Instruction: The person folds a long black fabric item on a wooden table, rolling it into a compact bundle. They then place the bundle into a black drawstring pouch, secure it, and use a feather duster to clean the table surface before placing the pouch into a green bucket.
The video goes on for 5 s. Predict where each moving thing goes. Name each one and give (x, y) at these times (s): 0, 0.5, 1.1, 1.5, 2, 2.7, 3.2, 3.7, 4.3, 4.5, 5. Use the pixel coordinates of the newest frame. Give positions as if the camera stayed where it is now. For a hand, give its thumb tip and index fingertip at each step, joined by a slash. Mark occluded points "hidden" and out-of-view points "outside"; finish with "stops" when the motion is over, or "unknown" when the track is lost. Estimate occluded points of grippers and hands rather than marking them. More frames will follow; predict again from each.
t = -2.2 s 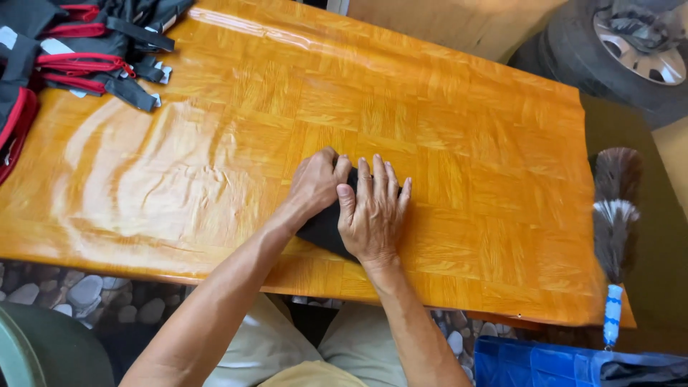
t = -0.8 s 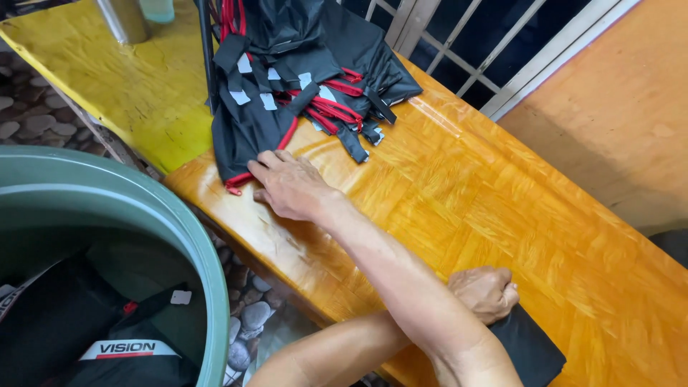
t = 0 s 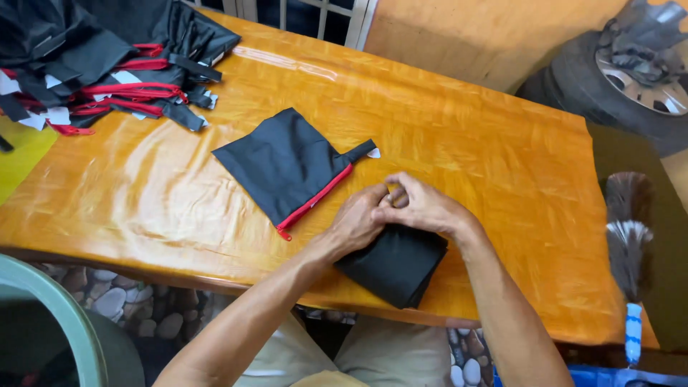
folded black fabric bundle: (393, 258) (405, 262) (419, 259) (424, 244) (424, 250) (416, 269) (429, 265) (409, 249) (405, 238) (395, 234) (388, 229)
black pouch with red zipper: (284, 167) (284, 167) (288, 173) (363, 178) (442, 177) (371, 168) (344, 180) (329, 173) (348, 188) stops
left hand: (393, 198)/(387, 207) (411, 193)/(400, 183) (344, 173)/(356, 175) (394, 182)/(416, 172) (443, 214)/(453, 172) (342, 172)/(330, 180) (346, 198)/(287, 153) (349, 212)/(342, 212) (349, 252)/(356, 243) (345, 245)/(350, 234) (339, 238)/(337, 233)
right hand: (369, 222)/(382, 186) (395, 249)/(404, 239) (412, 241)/(419, 235) (410, 229)/(423, 212) (415, 228)/(436, 200) (417, 243)/(426, 208) (425, 244)/(428, 228) (408, 224)/(412, 214) (404, 227)/(411, 202) (401, 221)/(409, 203) (403, 212)/(408, 200)

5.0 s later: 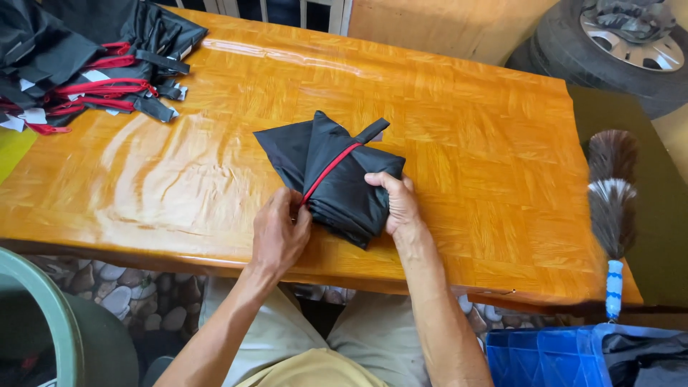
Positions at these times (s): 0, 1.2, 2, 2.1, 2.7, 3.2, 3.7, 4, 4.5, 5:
folded black fabric bundle: (353, 198) (375, 194) (363, 228) hidden hidden hidden hidden hidden hidden hidden
black pouch with red zipper: (306, 156) (346, 154) (356, 165) (354, 179) (355, 177) (353, 179) (351, 178) (349, 176) (350, 174) (361, 184)
left hand: (303, 209)/(300, 204) (331, 211)/(329, 210) (336, 225)/(326, 192) (333, 232)/(323, 199) (341, 202)/(318, 158) (322, 206)/(330, 179) (317, 221)/(312, 189) (355, 173)/(353, 135) (353, 180)/(304, 129) (388, 197)/(392, 158)
right hand: (364, 179)/(371, 168) (376, 161)/(393, 157) (380, 210)/(390, 185) (375, 220)/(384, 192) (377, 222)/(412, 178) (375, 222)/(375, 191) (377, 258)/(406, 190) (358, 150)/(369, 127) (352, 162)/(366, 137) (463, 178)/(443, 165)

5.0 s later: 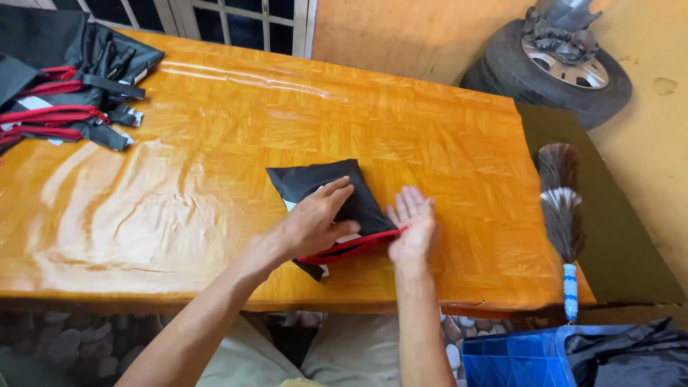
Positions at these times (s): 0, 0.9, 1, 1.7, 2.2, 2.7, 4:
left hand: (358, 223)/(360, 183) (334, 223)/(320, 177) (335, 219)/(327, 173) (338, 221)/(330, 179) (293, 222)/(277, 202) (292, 234)/(288, 226) (273, 210)/(263, 200)
right hand: (429, 197)/(410, 184) (318, 189)/(325, 167) (321, 184)/(327, 163) (338, 185)/(338, 162) (354, 214)/(369, 189) (303, 256)/(312, 250) (308, 244)/(304, 221)

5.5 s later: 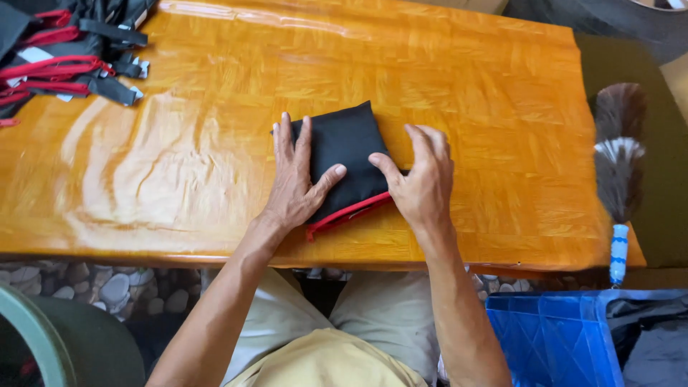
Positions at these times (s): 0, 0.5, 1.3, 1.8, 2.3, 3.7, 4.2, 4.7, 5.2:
left hand: (341, 171)/(307, 120) (315, 210)/(282, 181) (313, 214)/(293, 191) (311, 216)/(293, 192) (307, 216)/(290, 200) (308, 217)/(289, 212) (319, 177)/(299, 139) (345, 166)/(344, 126) (353, 163)/(301, 103)
right hand: (373, 157)/(401, 134) (296, 239)/(318, 236) (311, 233)/(313, 231) (317, 232)/(318, 236) (316, 230)/(319, 241) (386, 218)/(388, 225) (409, 182)/(410, 172) (341, 155)/(350, 114) (366, 131)/(385, 130)

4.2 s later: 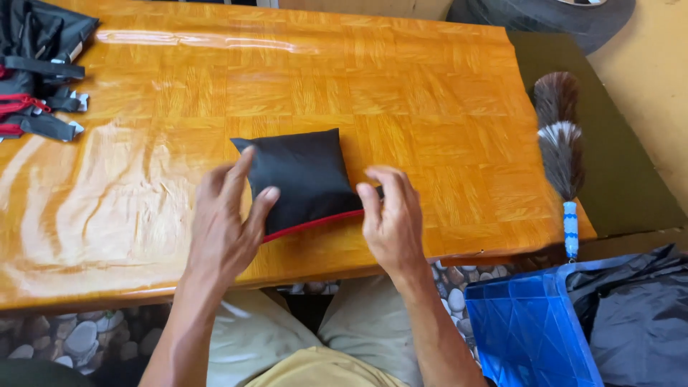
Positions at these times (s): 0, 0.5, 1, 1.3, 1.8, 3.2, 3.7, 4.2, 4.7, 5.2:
black pouch with red zipper: (301, 181) (296, 182) (302, 178) (301, 177) (299, 183) (316, 208) (306, 204) (314, 198) stops
feather duster with blue handle: (561, 154) (561, 154) (561, 154) (561, 154) (561, 154) (561, 154) (561, 154) (561, 154) (548, 144) (379, 145)
left hand: (273, 193)/(248, 157) (302, 179)/(296, 139) (308, 175)/(249, 122) (294, 162)/(224, 126) (282, 146)/(246, 105) (239, 168)/(223, 136) (332, 188)/(315, 146) (324, 174)/(304, 152) (317, 208)/(294, 169) (320, 204)/(293, 168)
right hand: (361, 187)/(362, 177) (294, 168)/(300, 128) (318, 142)/(340, 139) (301, 149)/(310, 132) (301, 155)/(341, 119) (344, 134)/(346, 125) (324, 160)/(326, 145) (507, 175)/(531, 165) (547, 202)/(557, 189) (436, 211)/(418, 178)

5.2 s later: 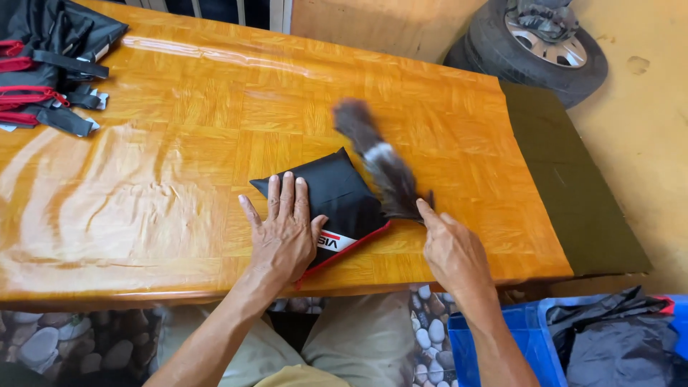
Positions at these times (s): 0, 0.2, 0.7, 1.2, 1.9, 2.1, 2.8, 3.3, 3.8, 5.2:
black pouch with red zipper: (323, 210) (319, 211) (332, 196) (336, 201) (351, 203) (352, 202) (358, 170) (319, 204) (339, 200) (355, 198)
feather duster with blue handle: (385, 167) (362, 175) (407, 184) (421, 189) (425, 194) (416, 200) (459, 181) (368, 203) (417, 176) (434, 193)
left hand: (324, 217)/(302, 181) (324, 216)/(301, 181) (342, 196)/(318, 160) (352, 205)/(321, 185) (339, 207)/(322, 176) (341, 208)/(324, 178) (345, 181)/(339, 163) (305, 173)/(303, 160) (310, 190)/(307, 166) (367, 212)/(352, 170)
right hand: (434, 233)/(418, 201) (424, 242)/(408, 214) (429, 275)/(423, 235) (446, 279)/(439, 234) (440, 284)/(435, 252) (447, 288)/(439, 254) (475, 299)/(477, 260) (435, 297)/(420, 253) (472, 247)/(458, 218) (453, 271)/(452, 236)

